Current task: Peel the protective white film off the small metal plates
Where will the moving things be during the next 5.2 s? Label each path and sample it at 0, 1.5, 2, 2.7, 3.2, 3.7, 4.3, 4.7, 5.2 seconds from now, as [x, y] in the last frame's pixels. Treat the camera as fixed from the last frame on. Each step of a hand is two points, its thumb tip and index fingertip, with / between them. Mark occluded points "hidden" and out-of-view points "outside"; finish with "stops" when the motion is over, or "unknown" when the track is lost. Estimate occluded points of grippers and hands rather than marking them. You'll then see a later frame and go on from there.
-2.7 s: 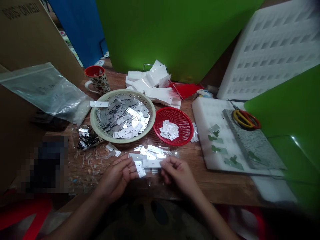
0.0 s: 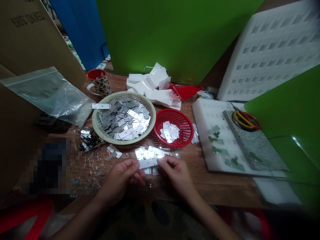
bunch of small metal plates: hidden hidden hidden hidden [115, 93] [144, 137] [135, 169] [130, 174] [140, 179]
small metal plate: hidden hidden hidden hidden hidden [159, 151] [169, 162] [154, 159] [150, 162]
left hand: [141, 162]/[142, 172] [119, 114]/[113, 108] [118, 111]/[113, 109] [109, 102]/[111, 101] [120, 88]/[116, 86] [152, 133]/[148, 126] [142, 164]/[139, 156] [137, 169]/[134, 162] [148, 171]/[147, 163]
right hand: [158, 158]/[159, 168] [164, 165]/[161, 170] [164, 167]/[161, 171] [162, 170]/[160, 174] [160, 170]/[158, 175] [166, 160]/[163, 162] [179, 163]/[174, 171] [159, 167]/[154, 160] [160, 162]/[156, 159]

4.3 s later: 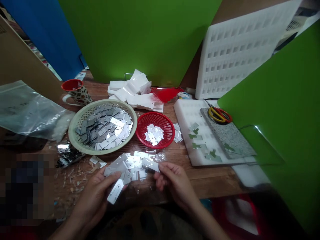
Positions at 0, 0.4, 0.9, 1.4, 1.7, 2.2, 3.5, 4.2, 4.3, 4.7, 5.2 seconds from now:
bunch of small metal plates: [118, 177] [113, 183] [124, 187] [127, 184] [123, 185] [124, 184] [123, 186] [125, 184] [125, 184] [121, 184] [119, 178]
small metal plate: [151, 165] [137, 164] [133, 168] [137, 164] [134, 170] [133, 168] hidden hidden hidden hidden hidden
small metal plate: hidden hidden hidden hidden hidden hidden [131, 178] [138, 165] [138, 165] [142, 158] [142, 160]
left hand: [124, 172]/[122, 164] [120, 178]/[118, 170] [131, 178]/[132, 170] [134, 177]/[134, 170] [131, 175]/[130, 170] [132, 174]/[132, 168] [128, 166]/[131, 169] [129, 165]/[135, 165] [128, 166]/[135, 166] [125, 166]/[129, 166] [115, 160]/[123, 160]
right hand: [159, 164]/[156, 173] [143, 171]/[138, 165] [142, 166]/[139, 164] [144, 162]/[146, 165] [147, 172]/[142, 171] [146, 172]/[141, 171] [141, 176]/[133, 170] [147, 158]/[150, 168] [147, 158]/[150, 168] [149, 155]/[151, 163] [149, 158]/[149, 161]

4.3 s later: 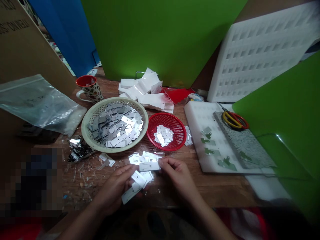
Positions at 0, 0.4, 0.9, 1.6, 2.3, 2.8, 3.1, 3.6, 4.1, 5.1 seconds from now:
bunch of small metal plates: [135, 185] [130, 184] [128, 177] [139, 178] [134, 172] [138, 178] [134, 172] [140, 184] [136, 179] [136, 191]
small metal plate: [150, 167] [152, 160] [152, 161] [138, 173] [153, 161] [141, 170] [152, 165] [152, 177] [148, 169] hidden
left hand: [139, 166]/[144, 167] [135, 166]/[138, 166] [125, 159]/[132, 159] [130, 157]/[143, 156] [127, 158]/[136, 155] [135, 164]/[140, 159] [133, 163]/[135, 158] [141, 169]/[144, 166] [138, 165]/[142, 161] [140, 170]/[146, 168]
right hand: [159, 160]/[161, 171] [161, 157]/[161, 165] [160, 160]/[158, 162] [145, 175]/[148, 176] [160, 163]/[165, 164] [147, 169]/[149, 170] [160, 161]/[161, 168] [149, 163]/[150, 163] [158, 181]/[151, 179] [152, 164]/[150, 163]

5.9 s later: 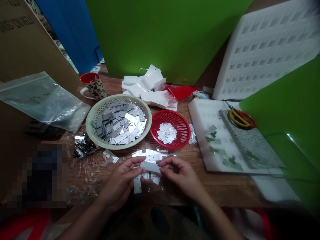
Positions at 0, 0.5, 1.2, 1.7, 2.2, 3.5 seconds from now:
bunch of small metal plates: [138, 182] [136, 172] [146, 166] [144, 166] [144, 169] [149, 167]
small metal plate: [150, 167] [158, 155] hidden hidden hidden hidden
left hand: [144, 166]/[145, 158] [133, 153]/[139, 153] [141, 164]/[143, 160] [140, 167]/[142, 159] [139, 165]/[142, 160] [142, 154]/[146, 149]
right hand: [161, 169]/[160, 166] [168, 160]/[164, 153] [154, 161]/[155, 170] [153, 165]/[154, 167] [153, 170]/[153, 168] [152, 177]/[152, 180]

